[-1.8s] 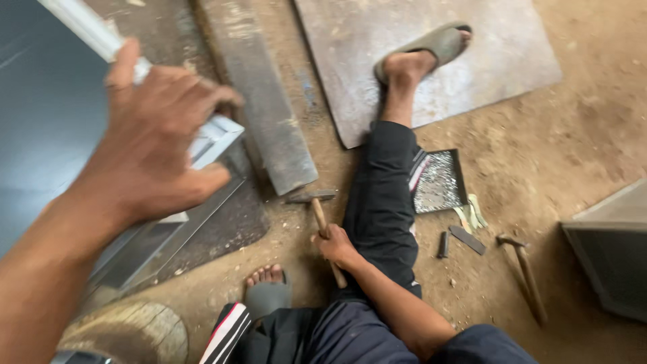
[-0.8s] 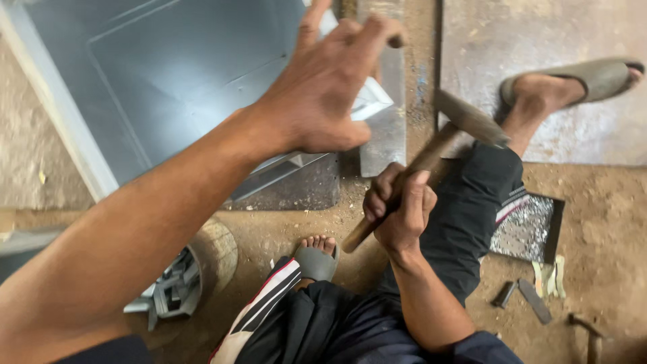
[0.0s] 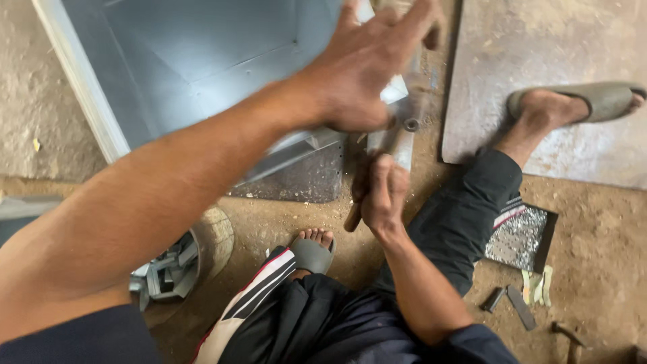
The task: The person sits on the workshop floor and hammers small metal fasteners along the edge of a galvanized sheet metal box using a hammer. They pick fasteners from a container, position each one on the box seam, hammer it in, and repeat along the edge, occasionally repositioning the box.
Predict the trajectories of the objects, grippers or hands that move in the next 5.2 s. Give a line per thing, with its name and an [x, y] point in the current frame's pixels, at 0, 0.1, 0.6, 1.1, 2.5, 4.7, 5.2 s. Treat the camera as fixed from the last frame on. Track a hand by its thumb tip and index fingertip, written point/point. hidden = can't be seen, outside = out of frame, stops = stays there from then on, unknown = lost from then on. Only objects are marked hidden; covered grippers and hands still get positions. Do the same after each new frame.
galvanized sheet metal box: [212, 71] [203, 51] [207, 70] [214, 66] [244, 96] [280, 107] [293, 120]
wooden-handled hammer: [386, 152] [408, 147] [418, 145] [382, 141] [407, 236] stops
left hand: [376, 99]/[437, 9] [375, 98]/[433, 19] [376, 95]/[421, 28] [377, 92]/[429, 30] unknown
right hand: [411, 164]/[381, 176] [403, 161]/[375, 176] [396, 156]/[369, 166] [394, 151]/[366, 172] [385, 125]/[402, 144] [409, 167]/[414, 158] [401, 176]/[405, 160]

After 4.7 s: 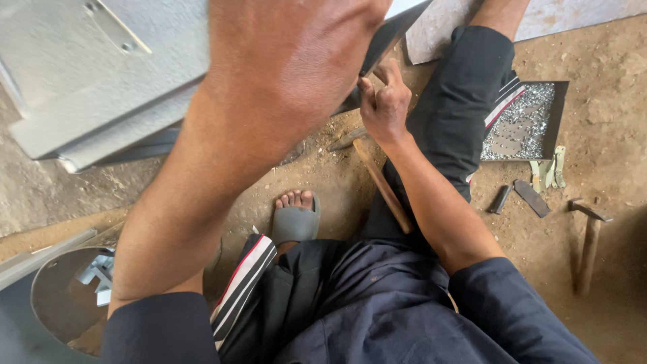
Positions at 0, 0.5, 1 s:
galvanized sheet metal box: [172, 66] [174, 89] [343, 72]
right hand: [364, 80]/[366, 67] [359, 94]/[356, 74] [518, 127]/[518, 123]

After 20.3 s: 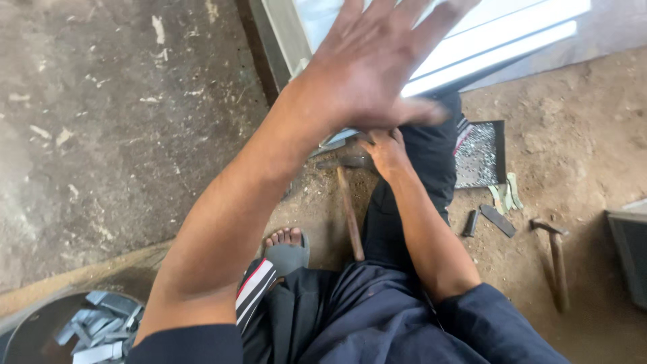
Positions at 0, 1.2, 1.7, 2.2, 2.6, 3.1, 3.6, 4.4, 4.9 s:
galvanized sheet metal box: [414, 45] outside [158, 171] [158, 171] [158, 171] [158, 171] [158, 171] [158, 171] [51, 121]
L-shaped metal corner bracket: hidden hidden hidden hidden hidden [139, 316] [300, 178] [310, 169] [329, 192]
left hand: [439, 103]/outside outside unknown
right hand: [370, 121]/[372, 117] [341, 150]/[335, 150] [355, 177]/[352, 179] [357, 181]/[354, 184] [354, 180]/[354, 185] [349, 174]/[350, 182] [303, 189]/[302, 170] [323, 174]/[317, 163] [340, 191]/[335, 190]

